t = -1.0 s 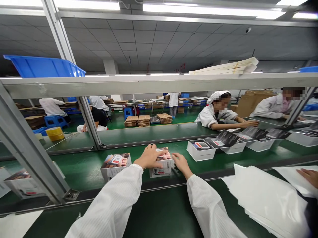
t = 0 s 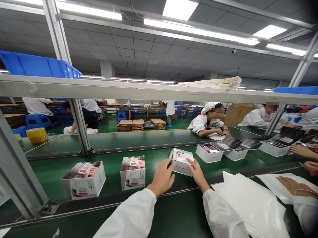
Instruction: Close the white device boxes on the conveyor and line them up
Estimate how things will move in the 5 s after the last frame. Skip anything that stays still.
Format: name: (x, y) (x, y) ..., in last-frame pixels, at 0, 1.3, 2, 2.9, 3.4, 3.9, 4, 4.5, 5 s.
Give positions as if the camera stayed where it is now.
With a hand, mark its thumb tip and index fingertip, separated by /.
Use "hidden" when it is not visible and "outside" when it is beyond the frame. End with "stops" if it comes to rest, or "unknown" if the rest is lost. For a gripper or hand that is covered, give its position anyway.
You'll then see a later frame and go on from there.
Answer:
white device box: (182, 162) (99, 170) stops
white device box: (209, 153) (209, 153) (209, 153) (178, 155) (172, 157) (160, 165) (153, 169) (144, 170) (133, 171)
white device box: (236, 151) (236, 151) (236, 151) (236, 151) (236, 151) (236, 151) (236, 151) (188, 156) (181, 157)
left hand: (173, 176)/(176, 162) (164, 200)/(172, 186) (177, 236)/(182, 211) (175, 224)/(180, 212) (171, 167)/(167, 153) (160, 175)/(168, 156) (158, 175)/(164, 156) (147, 176)/(153, 157) (175, 171)/(179, 152)
right hand: (189, 164)/(187, 158) (174, 169)/(171, 169) (171, 173)/(167, 173) (190, 155)/(190, 153) (181, 160)/(179, 156) (167, 160)/(164, 159) (163, 163)/(160, 163) (200, 151)/(200, 153) (193, 162)/(192, 157)

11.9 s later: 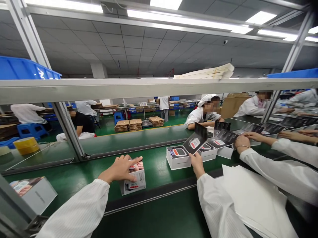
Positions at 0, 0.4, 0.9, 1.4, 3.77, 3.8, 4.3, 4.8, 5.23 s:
white device box: (133, 176) (19, 206) stops
white device box: (179, 157) (172, 160) (164, 165) (139, 173) (72, 193) stops
white device box: (206, 151) (206, 151) (206, 151) (187, 155) (123, 175) stops
white device box: (224, 147) (224, 147) (224, 147) (224, 147) (176, 160) (176, 160) (168, 161) (145, 172) (130, 174)
white device box: hidden hidden hidden hidden (199, 150) (199, 150) (199, 150) (199, 150) (184, 152)
left hand: (137, 178)/(142, 156) (168, 170)/(167, 151) (160, 174)/(165, 151) (146, 179)/(148, 155) (161, 177)/(164, 157) (161, 175)/(163, 156) (166, 183)/(162, 162) (150, 177)/(156, 154) (132, 180)/(139, 158)
right hand: (189, 151)/(189, 150) (179, 160)/(177, 155) (174, 155)/(170, 155) (197, 149)/(197, 150) unknown

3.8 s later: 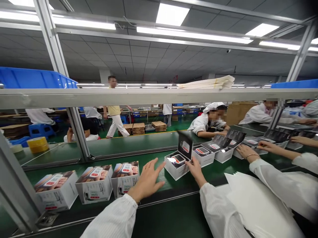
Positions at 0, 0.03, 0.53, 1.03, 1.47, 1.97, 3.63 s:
white device box: (178, 166) (177, 166) (168, 167) (145, 177) (133, 177) (38, 189) (38, 189)
white device box: (203, 155) (203, 155) (203, 155) (203, 155) (186, 158) (179, 160) (57, 190)
white device box: (223, 153) (223, 153) (223, 153) (223, 153) (223, 153) (223, 153) (182, 163)
left hand: (162, 182)/(166, 163) (162, 181)/(165, 162) (167, 189)/(163, 168) (152, 182)/(157, 160) (133, 184)/(141, 162) (168, 180)/(174, 163) (157, 180)/(160, 160)

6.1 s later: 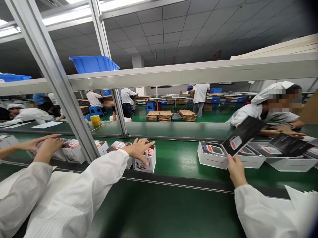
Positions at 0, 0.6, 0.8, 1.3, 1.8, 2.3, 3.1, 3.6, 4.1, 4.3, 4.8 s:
white device box: (145, 157) (110, 149) (110, 149) (110, 149) (110, 149) (110, 149) (110, 149) (110, 149) (110, 149) (110, 149) hidden
white device box: (213, 155) (205, 153) (204, 152) (171, 158) (142, 152) stops
white device box: (248, 157) (248, 157) (248, 157) (248, 157) (211, 151) (203, 150) (172, 159) (173, 154) stops
white device box: (283, 159) (283, 159) (283, 159) (283, 159) (283, 159) (283, 159) (238, 153) (224, 151) (224, 148) (226, 153) (209, 161)
left hand: (149, 167)/(155, 143) (197, 162)/(192, 144) (191, 164)/(191, 144) (166, 163)/(177, 143) (177, 161)/(181, 141) (193, 163)/(192, 143) (170, 165)/(176, 145) (191, 161)/(195, 143) (201, 162)/(200, 143) (194, 164)/(205, 148) (179, 165)/(185, 146)
right hand: (228, 154)/(226, 151) (209, 155)/(208, 150) (209, 152)/(206, 149) (223, 151)/(226, 150) (226, 150)/(233, 146) (210, 152)/(208, 148) unknown

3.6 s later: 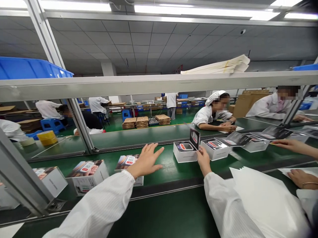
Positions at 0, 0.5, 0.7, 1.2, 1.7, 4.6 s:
white device box: (185, 151) (180, 151) (177, 156) (146, 173) (150, 170) hidden
white device box: (216, 149) (216, 149) (216, 149) (216, 149) (195, 152) (123, 171)
left hand: (162, 167)/(165, 148) (174, 164)/(171, 146) (167, 168)/(174, 151) (152, 173)/(158, 152) (147, 172)/(151, 151) (181, 226)/(185, 199)
right hand: (197, 151)/(198, 146) (186, 153)/(185, 150) (183, 151)/(180, 150) (199, 151)/(203, 148) (206, 146)/(206, 146) (172, 175)/(171, 177)

